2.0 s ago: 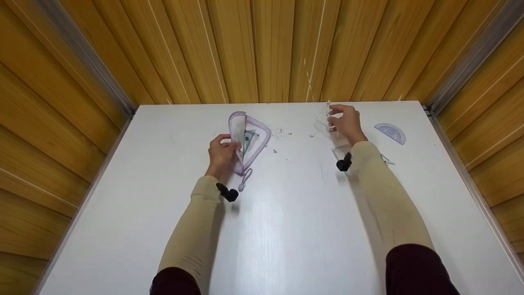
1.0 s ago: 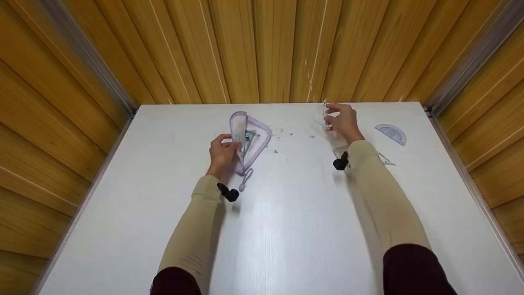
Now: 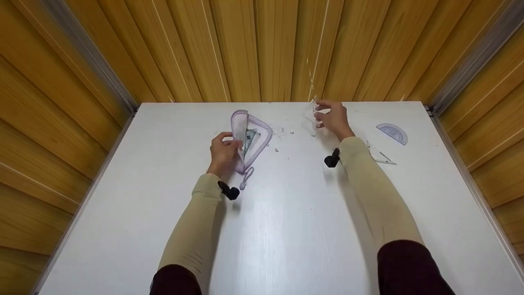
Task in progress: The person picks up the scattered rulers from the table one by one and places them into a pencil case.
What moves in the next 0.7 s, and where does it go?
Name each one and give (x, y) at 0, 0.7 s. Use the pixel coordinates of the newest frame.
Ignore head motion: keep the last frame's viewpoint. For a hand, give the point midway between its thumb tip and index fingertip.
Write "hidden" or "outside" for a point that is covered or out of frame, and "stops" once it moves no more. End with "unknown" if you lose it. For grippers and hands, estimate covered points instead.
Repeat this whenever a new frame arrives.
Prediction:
clear triangle ruler: (312, 116) (301, 118)
right hand: (319, 111) (308, 113)

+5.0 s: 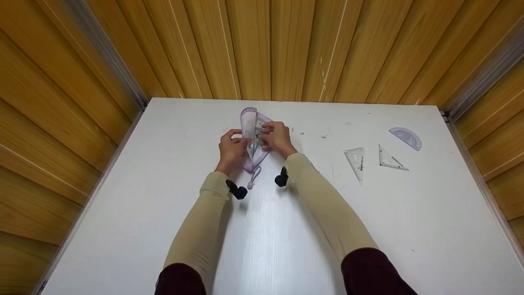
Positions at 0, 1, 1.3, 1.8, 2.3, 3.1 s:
right hand: (264, 134) (264, 134) (267, 133) (273, 129) (274, 127) (282, 122)

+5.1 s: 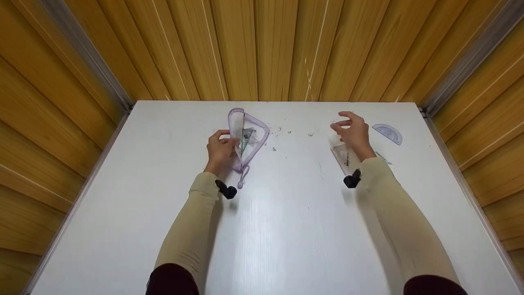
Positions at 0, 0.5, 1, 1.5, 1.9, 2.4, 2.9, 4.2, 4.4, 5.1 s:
right hand: (339, 122) (349, 124) (350, 134) (351, 142) (349, 147) stops

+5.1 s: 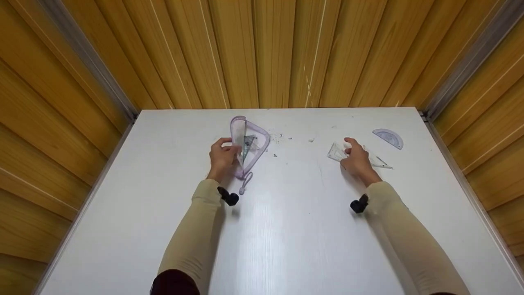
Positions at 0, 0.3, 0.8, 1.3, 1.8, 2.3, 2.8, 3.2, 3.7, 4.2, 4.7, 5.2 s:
clear narrow triangle ruler: (340, 154) (340, 154) (340, 153) (340, 153) (339, 149) (339, 144) (335, 138) (333, 135) (328, 131) (321, 128) (309, 127) (300, 128)
right hand: (350, 152) (348, 152) (346, 152) (346, 152) (346, 148) (344, 142) (340, 135) (337, 133) (333, 127) (326, 126) (314, 124) (304, 124)

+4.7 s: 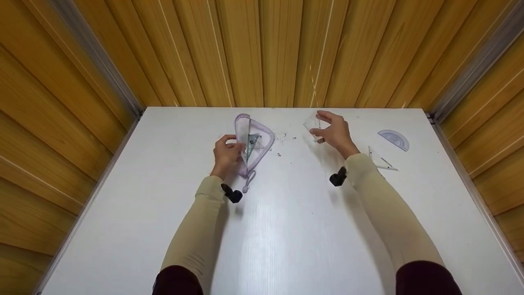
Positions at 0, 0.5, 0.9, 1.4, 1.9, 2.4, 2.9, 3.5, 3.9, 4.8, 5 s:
clear narrow triangle ruler: (314, 127) (305, 127) (296, 127) (285, 129) (275, 131) (267, 133) (260, 136) (255, 138) (253, 139) stops
right hand: (318, 124) (309, 124) (302, 123) (290, 127) (281, 128) (273, 129) (268, 131) (262, 133) (260, 133) stops

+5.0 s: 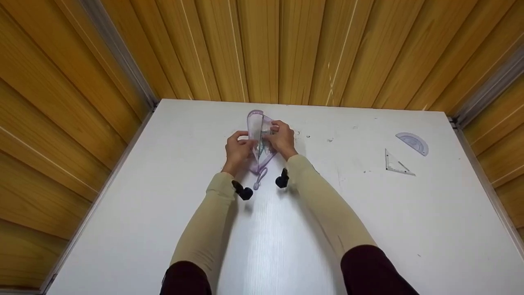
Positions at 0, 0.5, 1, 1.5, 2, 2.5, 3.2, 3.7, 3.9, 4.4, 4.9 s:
right hand: (272, 132) (275, 132) (275, 132) (276, 130) (277, 130) (278, 129) (281, 127) (289, 125) (293, 125) (306, 123) (323, 121)

